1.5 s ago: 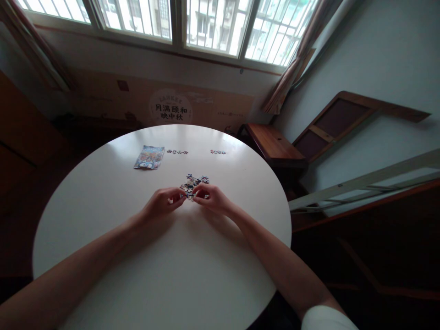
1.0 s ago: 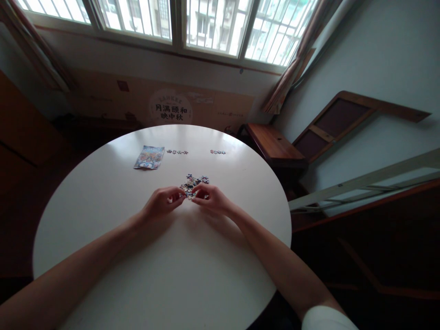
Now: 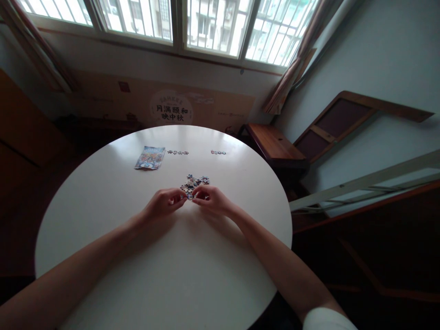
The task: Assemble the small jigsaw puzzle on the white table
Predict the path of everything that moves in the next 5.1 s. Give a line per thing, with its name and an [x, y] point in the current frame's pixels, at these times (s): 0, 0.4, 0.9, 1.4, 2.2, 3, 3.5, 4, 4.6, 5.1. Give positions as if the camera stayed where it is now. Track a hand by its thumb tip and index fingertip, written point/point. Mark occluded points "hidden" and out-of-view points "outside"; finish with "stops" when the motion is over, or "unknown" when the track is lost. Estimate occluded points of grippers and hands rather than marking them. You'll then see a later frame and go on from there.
left hand: [184, 200]/[185, 200] [185, 200]/[186, 201] [185, 200]/[186, 200] [185, 198]/[186, 199] [183, 196]/[184, 196] [185, 197]/[183, 198] [186, 199]/[188, 191] stops

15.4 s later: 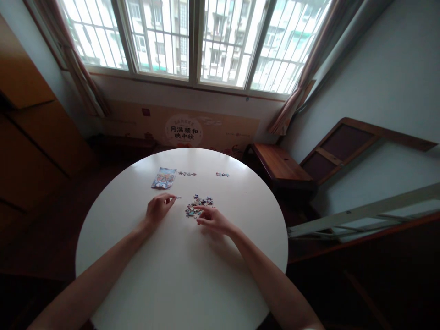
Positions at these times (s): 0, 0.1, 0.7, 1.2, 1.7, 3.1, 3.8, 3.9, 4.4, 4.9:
small jigsaw puzzle piece: [178, 197] [177, 200] hidden hidden hidden [179, 176] stops
left hand: [176, 199]/[175, 199] [175, 200]/[174, 199] [183, 209]/[183, 202] [183, 190]/[186, 189] [182, 185]/[182, 178] [185, 186]/[182, 178] [185, 185]/[182, 176] [184, 184]/[183, 177] [189, 190]/[184, 199] [192, 201]/[195, 200]
right hand: [197, 221]/[192, 209] [196, 222]/[192, 209] [195, 223]/[192, 213] [196, 223]/[192, 213] [197, 223]/[193, 213] [198, 221]/[193, 214] [198, 221]/[194, 216] [197, 221]/[194, 215] [208, 204]/[213, 212] [210, 206]/[214, 213]

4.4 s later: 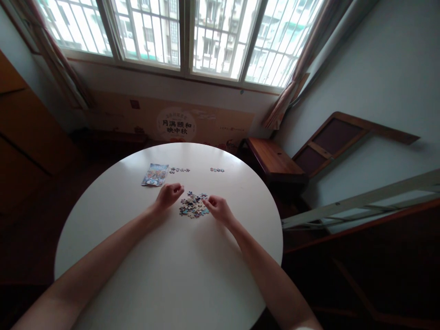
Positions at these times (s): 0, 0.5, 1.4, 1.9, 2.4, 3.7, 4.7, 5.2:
left hand: [183, 187]/[177, 197] [186, 198]/[189, 197] [188, 200]/[189, 199] [187, 198]/[188, 198] [184, 194]/[184, 194] [191, 203]/[192, 198] [193, 205]/[194, 203] [193, 205]/[193, 203]
right hand: [202, 201]/[208, 209] [205, 203]/[209, 210] [204, 202]/[208, 209] [205, 203]/[208, 209] [205, 203]/[208, 209] [201, 203]/[198, 202] stops

